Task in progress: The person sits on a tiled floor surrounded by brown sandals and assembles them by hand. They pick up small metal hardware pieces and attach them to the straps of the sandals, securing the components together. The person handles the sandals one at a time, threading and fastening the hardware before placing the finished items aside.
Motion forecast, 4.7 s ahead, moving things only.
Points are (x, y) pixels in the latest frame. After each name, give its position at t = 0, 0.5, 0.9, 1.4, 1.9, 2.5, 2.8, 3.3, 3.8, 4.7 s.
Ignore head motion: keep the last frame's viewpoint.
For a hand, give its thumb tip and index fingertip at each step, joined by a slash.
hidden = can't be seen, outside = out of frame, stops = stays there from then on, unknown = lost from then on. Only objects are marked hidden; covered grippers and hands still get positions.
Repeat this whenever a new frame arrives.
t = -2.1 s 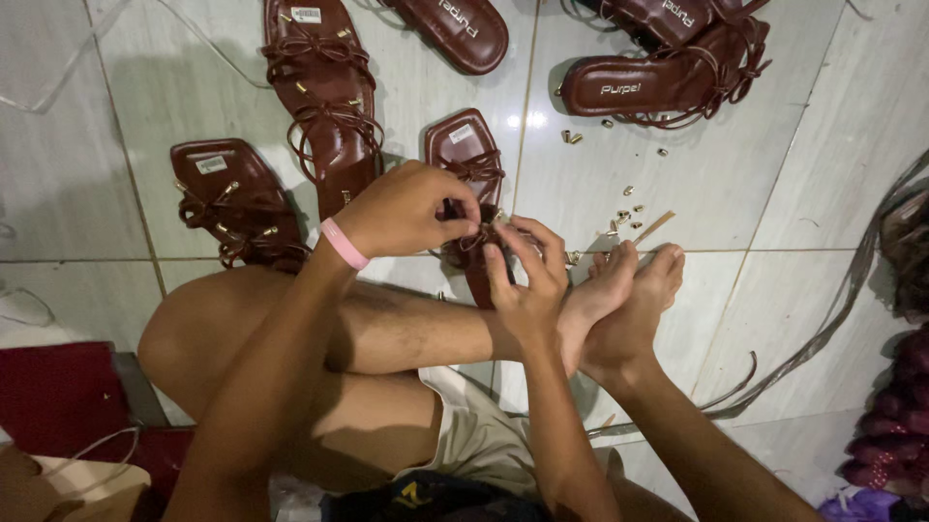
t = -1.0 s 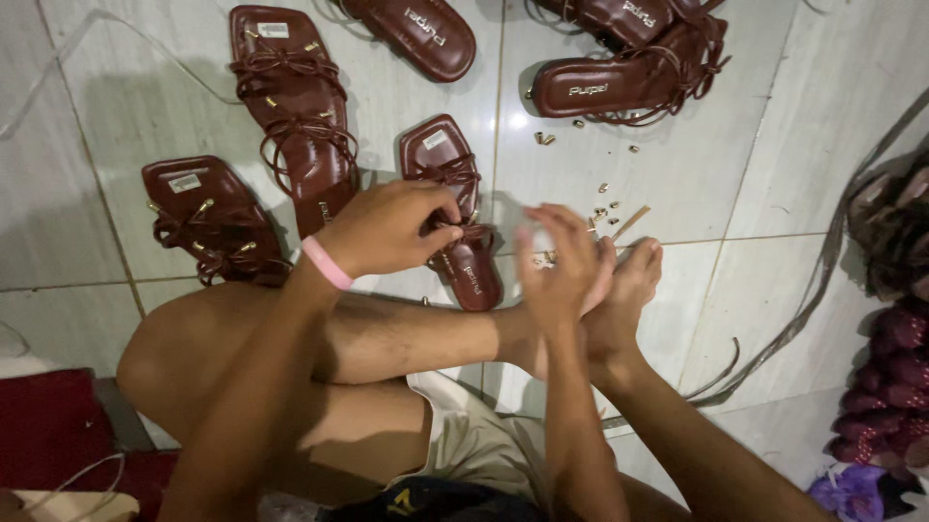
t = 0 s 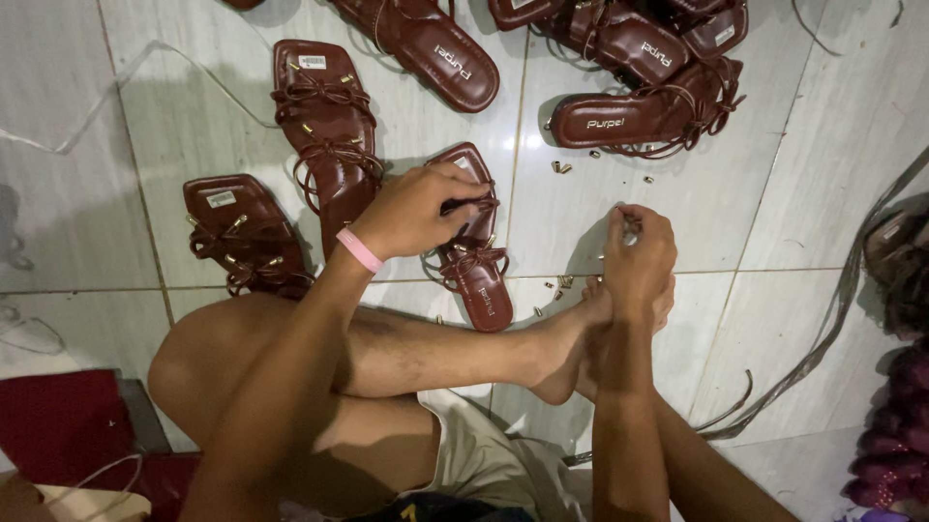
brown strappy sandal: (472, 239) (463, 244) (466, 245) (453, 261) (444, 262) (447, 256) (448, 256) (450, 249) stops
small gold metal cord cap: (631, 228) (621, 228) (580, 238) (528, 250) (476, 262) (466, 205) (471, 207) (468, 203) (463, 203) (461, 199)
left hand: (472, 211)/(485, 191) (463, 222)/(465, 203) (467, 231)/(475, 203) (464, 249)/(469, 225) (463, 244)/(465, 226) (465, 236)/(469, 231) (467, 236)/(471, 228) (463, 229)/(467, 216) (462, 220)/(461, 210) (458, 219)/(455, 212)
right hand: (618, 212)/(625, 210) (614, 216)/(622, 212) (574, 223)/(575, 205) (491, 289)/(482, 276) (493, 272)/(489, 263) (484, 231)/(481, 218) (485, 231)/(482, 220) (477, 242)/(478, 230) (468, 243)/(472, 234) (468, 235)/(475, 231)

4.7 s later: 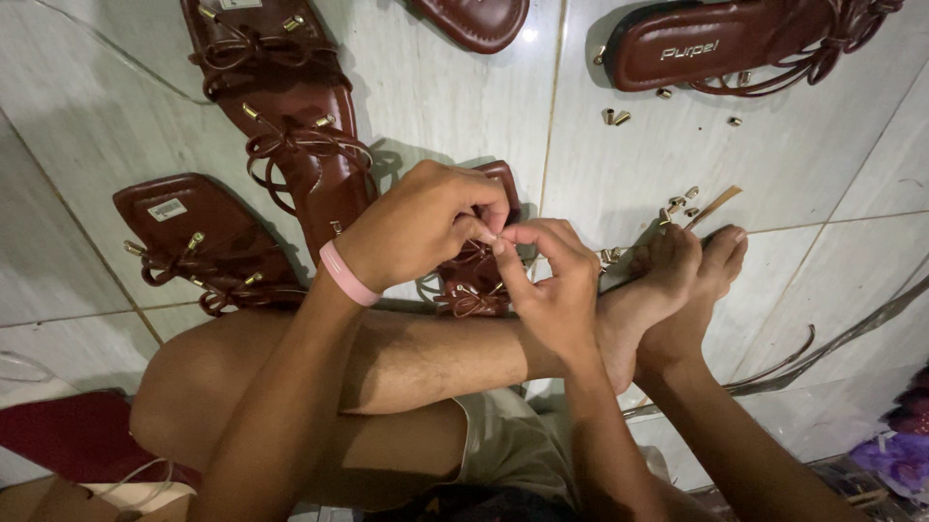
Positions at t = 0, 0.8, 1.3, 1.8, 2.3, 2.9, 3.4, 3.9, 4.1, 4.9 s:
left hand: (489, 231)/(486, 225) (491, 228)/(496, 223) (497, 230)/(493, 229) (489, 232)/(497, 227) (507, 243)/(497, 228) (496, 236)/(497, 230) (507, 241)/(504, 236) (499, 235)/(493, 230) (502, 237)/(495, 232) (506, 245)/(502, 225)

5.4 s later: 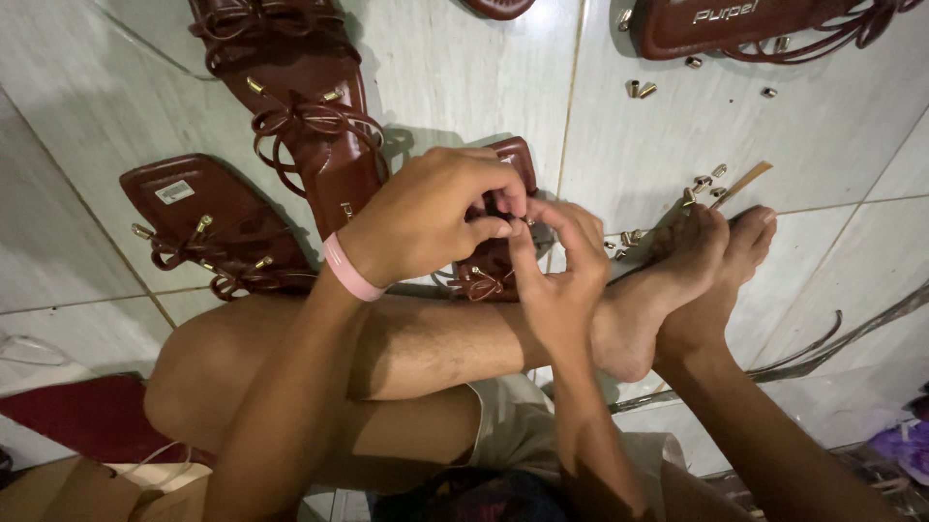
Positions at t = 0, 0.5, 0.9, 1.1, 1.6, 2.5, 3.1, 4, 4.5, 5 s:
left hand: (510, 232)/(512, 214) (518, 227)/(518, 212) (514, 223)/(515, 210) (520, 226)/(519, 210) (504, 213)/(510, 206) (509, 206)/(505, 203) (505, 201)/(508, 193) (507, 221)/(499, 208) (496, 210)/(500, 203) (498, 211)/(500, 207)
right hand: (520, 229)/(532, 209) (519, 226)/(528, 208) (533, 221)/(534, 207) (530, 219)/(534, 204) (518, 227)/(522, 204) (521, 221)/(524, 205) (509, 219)/(510, 209) stops

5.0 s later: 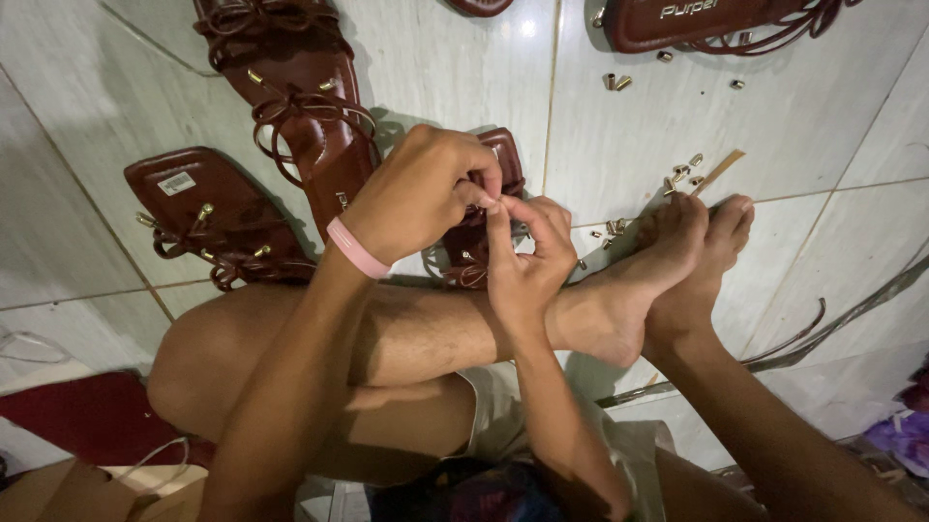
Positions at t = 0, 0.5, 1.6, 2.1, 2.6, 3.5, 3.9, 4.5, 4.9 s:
left hand: (489, 196)/(491, 191) (488, 194)/(489, 187) (490, 213)/(494, 205) (486, 213)/(490, 202) (495, 207)/(493, 199) (507, 210)/(514, 192) (504, 211)/(511, 190) (500, 208)/(510, 170) (494, 217)/(511, 170)
right hand: (495, 209)/(503, 201) (497, 210)/(505, 200) (496, 217)/(501, 209) (497, 216)/(502, 207) (495, 217)/(503, 208) (508, 218)/(520, 200) (515, 224)/(520, 204) (523, 212)/(518, 200) (521, 215)/(516, 202)

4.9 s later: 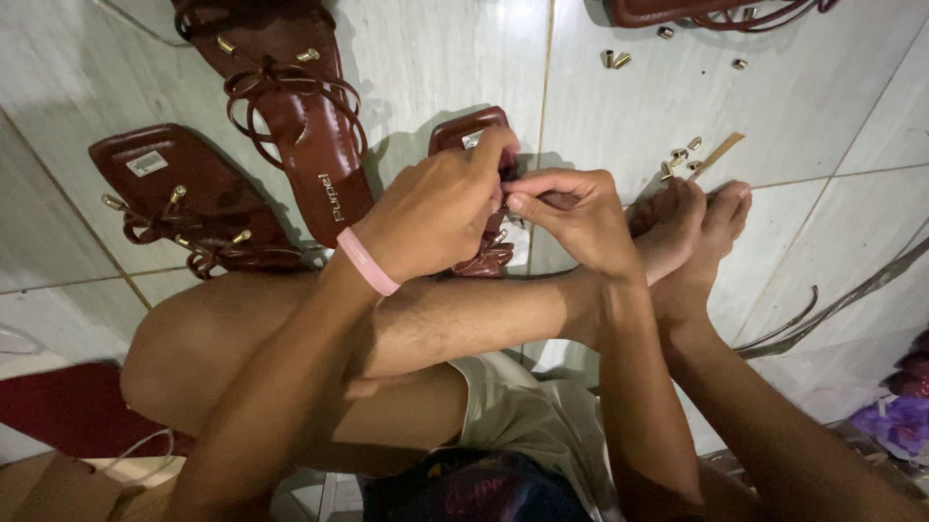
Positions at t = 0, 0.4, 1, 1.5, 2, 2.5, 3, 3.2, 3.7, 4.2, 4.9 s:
left hand: (487, 203)/(505, 155) (493, 198)/(503, 142) (490, 202)/(496, 156) (492, 205)/(494, 157) (485, 200)/(491, 162) (491, 201)/(492, 163) (485, 200)/(491, 171) stops

